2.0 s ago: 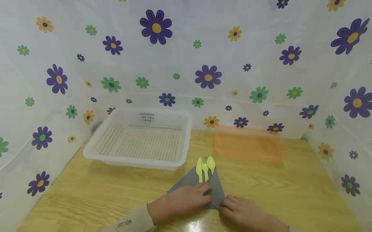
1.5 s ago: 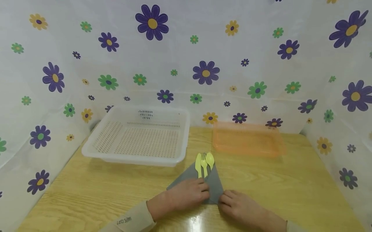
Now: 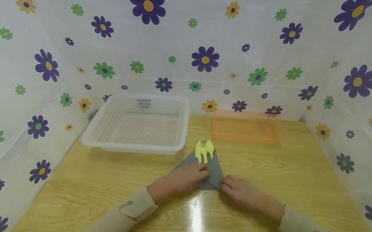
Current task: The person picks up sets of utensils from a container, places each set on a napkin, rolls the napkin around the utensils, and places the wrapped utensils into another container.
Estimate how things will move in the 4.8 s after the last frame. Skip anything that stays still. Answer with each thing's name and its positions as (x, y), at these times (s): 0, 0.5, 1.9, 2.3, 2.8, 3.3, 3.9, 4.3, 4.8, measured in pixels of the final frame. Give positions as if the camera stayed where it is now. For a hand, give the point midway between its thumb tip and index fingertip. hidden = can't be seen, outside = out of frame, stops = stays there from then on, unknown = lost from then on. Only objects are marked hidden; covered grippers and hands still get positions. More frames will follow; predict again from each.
right hand: (214, 184) (217, 173) (211, 177) (213, 179) (206, 171) (206, 172) (207, 172) (217, 165) (208, 179)

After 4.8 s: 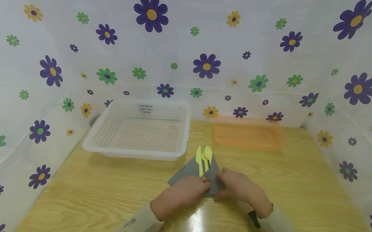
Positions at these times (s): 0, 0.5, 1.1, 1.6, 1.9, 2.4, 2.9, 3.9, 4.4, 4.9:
left hand: (198, 186) (197, 185) (196, 183) (195, 184) (194, 184) (193, 186) (193, 186) (176, 177) (171, 175) (172, 174)
right hand: (210, 186) (214, 177) (206, 177) (207, 182) stops

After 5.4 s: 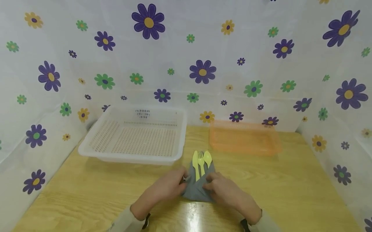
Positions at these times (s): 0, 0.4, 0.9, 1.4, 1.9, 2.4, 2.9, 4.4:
gray cloth napkin: (198, 185) (199, 185) (203, 181) (199, 184) (200, 184) (203, 180) stops
left hand: (179, 178) (183, 174) (196, 184) (179, 186) (182, 190) (192, 187) (196, 188) (205, 191)
right hand: (201, 185) (201, 184) (203, 187) (201, 185) (201, 185) (203, 187) (202, 190) (207, 179)

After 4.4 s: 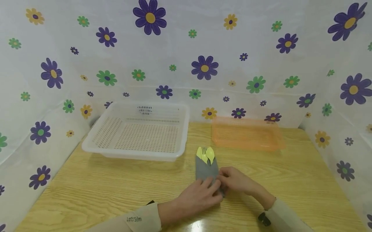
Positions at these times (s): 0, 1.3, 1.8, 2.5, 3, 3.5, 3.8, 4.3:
left hand: (207, 187) (206, 185) (207, 189) (204, 189) (203, 185) (199, 179) (198, 175) (196, 172)
right hand: (209, 176) (213, 177) (213, 178) (213, 178) (214, 179) (211, 177) (210, 179) (203, 181)

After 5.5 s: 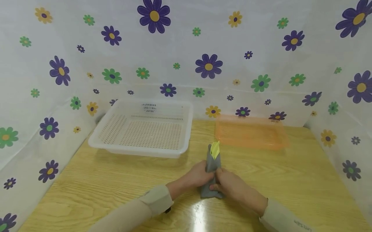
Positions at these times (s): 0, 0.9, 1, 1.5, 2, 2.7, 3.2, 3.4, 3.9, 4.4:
gray cloth napkin: (212, 175) (209, 168) (210, 167) (214, 157) (217, 145) stops
yellow plastic utensil set: (215, 152) (211, 146) (213, 144) (214, 132) (210, 119) (205, 123) (203, 122) (203, 121) (204, 120) (206, 118)
left hand: (205, 170) (207, 162) (207, 159) (208, 147) (210, 134) (211, 136) (208, 134) stops
right hand: (206, 180) (205, 176) (206, 175) (210, 165) (215, 151) (218, 148) (221, 147) stops

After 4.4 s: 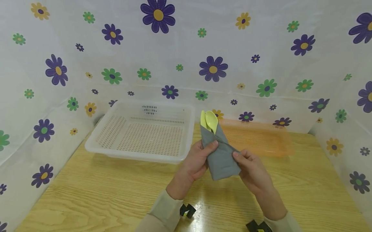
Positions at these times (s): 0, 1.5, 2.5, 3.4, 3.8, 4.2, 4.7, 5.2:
gray cloth napkin: (219, 153) (219, 154) (222, 152) (227, 149) (228, 148) (227, 148) (226, 149) (222, 146)
yellow plastic utensil set: (209, 124) (216, 125) (227, 123) (228, 119) (231, 119) (232, 120) (229, 121) (226, 116)
left hand: (211, 138) (213, 141) (215, 144) (218, 149) (218, 151) (217, 150) (217, 149) (212, 147)
right hand: (228, 154) (219, 152) (219, 153) (226, 148) (226, 149) (224, 149) (223, 149) (217, 153)

